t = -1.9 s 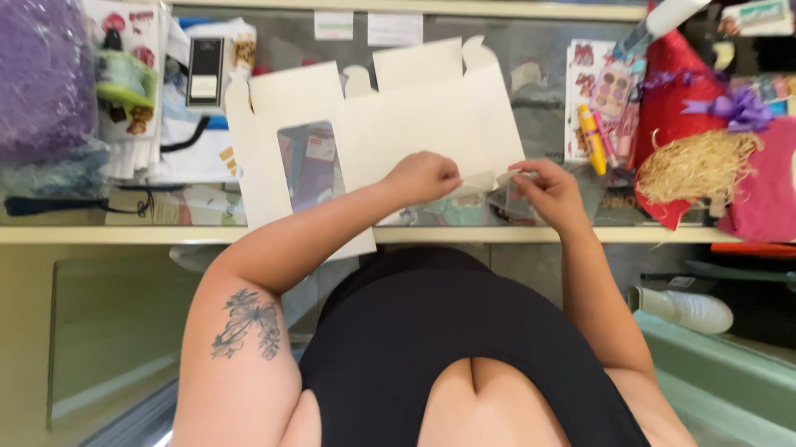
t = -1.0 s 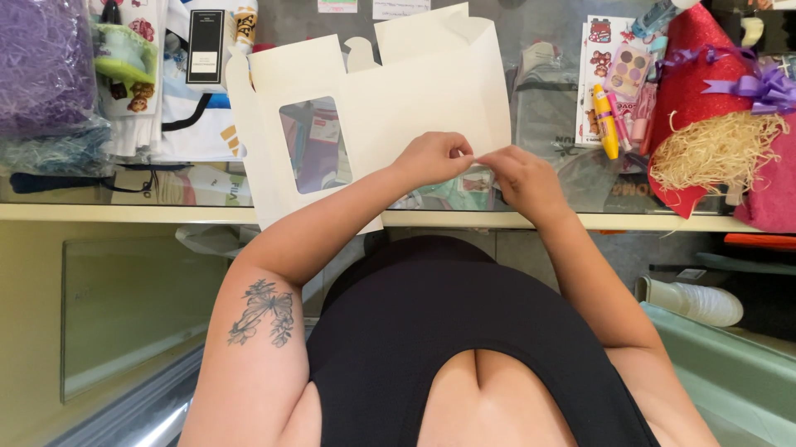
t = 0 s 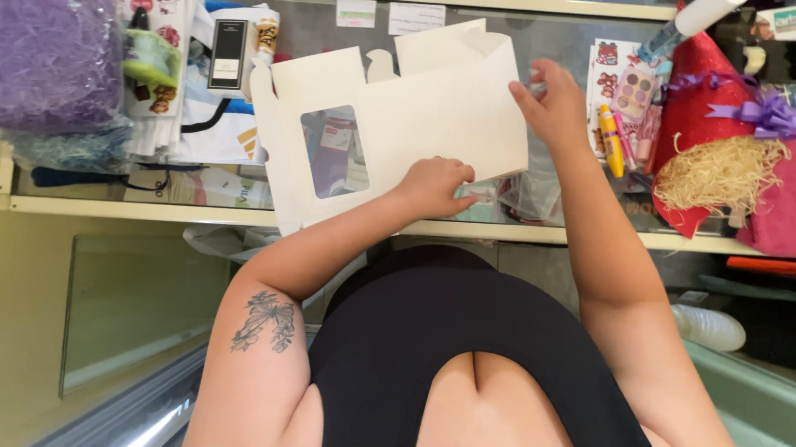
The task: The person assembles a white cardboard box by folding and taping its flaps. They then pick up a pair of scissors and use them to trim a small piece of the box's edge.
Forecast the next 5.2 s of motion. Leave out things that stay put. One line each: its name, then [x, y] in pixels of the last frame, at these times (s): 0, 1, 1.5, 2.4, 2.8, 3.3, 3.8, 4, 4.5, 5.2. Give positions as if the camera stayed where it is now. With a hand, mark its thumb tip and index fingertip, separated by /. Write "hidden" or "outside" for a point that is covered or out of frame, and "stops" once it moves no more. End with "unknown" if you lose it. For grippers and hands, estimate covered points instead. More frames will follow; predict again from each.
white cardboard box with window: [396, 129] [409, 152] [465, 76] [413, 93] [405, 99] [394, 96] [392, 87] [402, 79] [474, 96] [443, 104]
left hand: [477, 199]/[466, 184] [478, 211]/[477, 212] [417, 154]/[416, 152] [462, 211]/[459, 201] [417, 177]/[421, 166] [365, 151]/[362, 139] [350, 158]/[353, 158] [371, 158]/[356, 154] [386, 166]/[377, 147] [423, 198]/[391, 175]
right hand: [516, 85]/[532, 65] [483, 78]/[483, 44] [564, 99]/[571, 92] [488, 190]/[485, 170] [464, 159]/[463, 148] [419, 129]/[425, 120] [420, 124]/[426, 122] [410, 128]/[420, 121] [406, 159]/[408, 144] [409, 178]/[410, 168]

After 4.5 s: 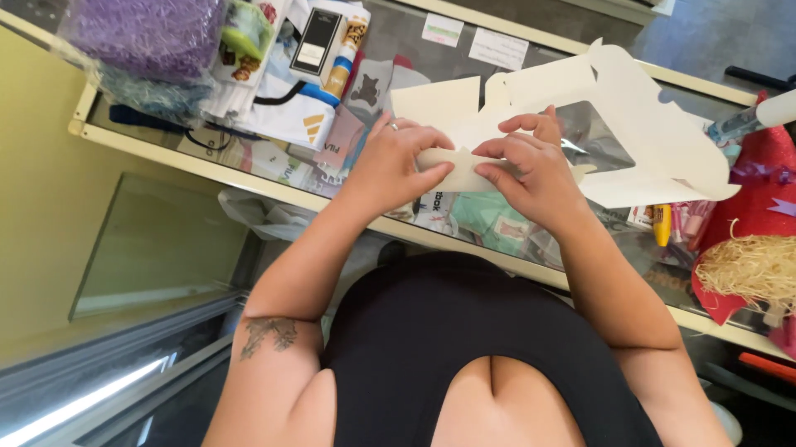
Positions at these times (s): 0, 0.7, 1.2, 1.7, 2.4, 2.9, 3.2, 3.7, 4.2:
white cardboard box with window: [557, 124] [518, 125] [522, 119] [537, 115] stops
left hand: [451, 171]/[447, 151] [476, 210]/[448, 181] [447, 188]/[443, 186] [451, 195]/[447, 192] [453, 196]/[447, 190] [453, 193]/[447, 190] [454, 194]/[445, 190] [449, 194]/[444, 189] [439, 194]/[436, 190]
right hand: [473, 168]/[479, 155] [462, 188]/[466, 179] [469, 192]/[470, 182] [465, 198]/[468, 189] [462, 197]/[467, 191] stops

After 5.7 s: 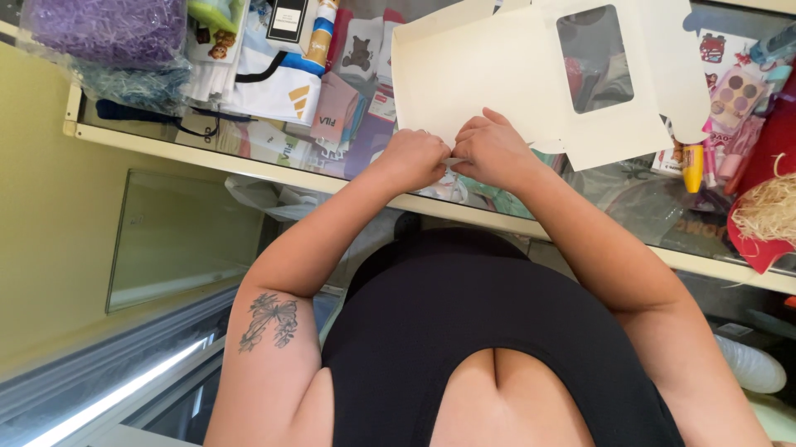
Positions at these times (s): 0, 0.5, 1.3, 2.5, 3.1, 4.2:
white cardboard box with window: [537, 70] [536, 69] [531, 59] [528, 60] [527, 59] [517, 52]
left hand: [440, 169]/[437, 164] [441, 169]/[436, 164] [446, 154]/[448, 143] [429, 152]/[430, 142] [432, 153]/[431, 143] [433, 152]/[438, 139]
right hand: [457, 171]/[461, 164] [456, 172]/[459, 161] [461, 154]/[465, 141] [439, 150]/[445, 138] [439, 151]/[444, 135] [443, 154]/[445, 133]

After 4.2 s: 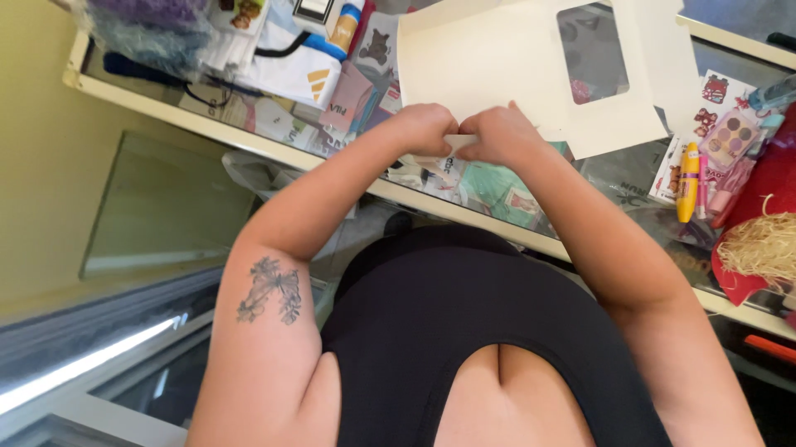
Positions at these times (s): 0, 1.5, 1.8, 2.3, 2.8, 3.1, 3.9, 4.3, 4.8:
white cardboard box with window: [540, 65] [576, 101] [576, 105] [570, 111] [576, 111] [596, 112] [691, 120] [672, 64] [691, 58]
left hand: [446, 151]/[451, 140] [542, 207]/[529, 203] [540, 209]/[521, 204] [529, 214]/[508, 205] [537, 215]/[516, 205] [547, 206]/[536, 200] [541, 161]/[545, 133] [635, 160]/[651, 77] [657, 134]/[650, 11]
right hand: [456, 154]/[460, 135] [594, 217]/[575, 236] [534, 231]/[547, 227] [535, 219]/[550, 206] [536, 222]/[562, 198] [553, 220]/[621, 189] [599, 187]/[612, 178] [672, 98]/[675, 83] [708, 114]/[705, 103]

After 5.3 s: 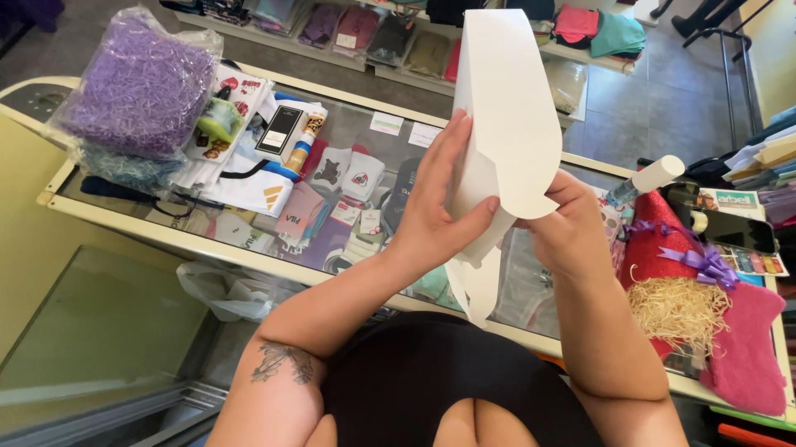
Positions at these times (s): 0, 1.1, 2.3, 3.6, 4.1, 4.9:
left hand: [495, 200]/[467, 120] [494, 207]/[442, 144] [496, 220]/[477, 166] [491, 235]/[480, 183] [474, 231]/[461, 194] [466, 230]/[453, 204]
right hand: [520, 195]/[521, 187] [494, 175]/[500, 164] [491, 208]/[508, 194] [484, 216]/[486, 186] [489, 217]/[501, 195] [484, 223]/[496, 198]

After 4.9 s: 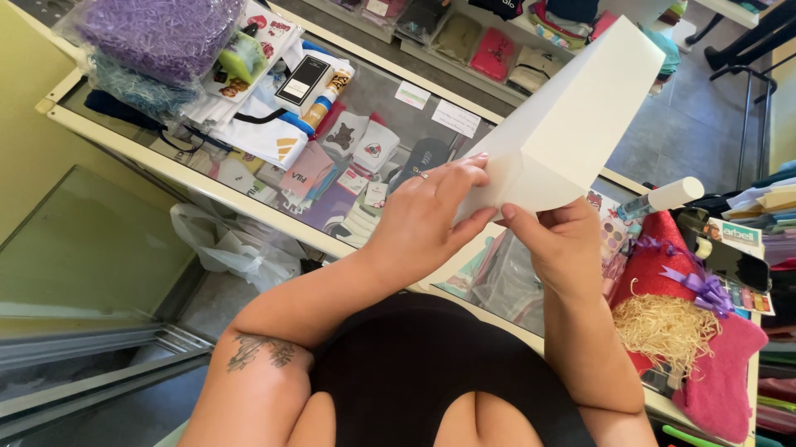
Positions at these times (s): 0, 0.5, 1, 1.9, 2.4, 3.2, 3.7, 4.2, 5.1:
white cardboard box with window: [547, 142] [565, 153] [533, 134] [504, 124] [512, 121] [513, 127] [512, 127] [509, 128] [505, 110]
left hand: [489, 210]/[483, 180] [488, 209]/[482, 188] [488, 208]/[475, 147] [478, 216]/[445, 144] [475, 215]/[444, 146] [473, 218]/[443, 149] [469, 208]/[442, 143] [465, 199]/[439, 132] [472, 202]/[441, 130]
right hand: [505, 208]/[522, 185] [496, 210]/[518, 182] [506, 190]/[525, 169] [489, 182]/[488, 178] [488, 179]/[485, 177] [476, 188]/[487, 179] [478, 185]/[482, 178] [475, 196]/[493, 190] [473, 168]/[489, 137]

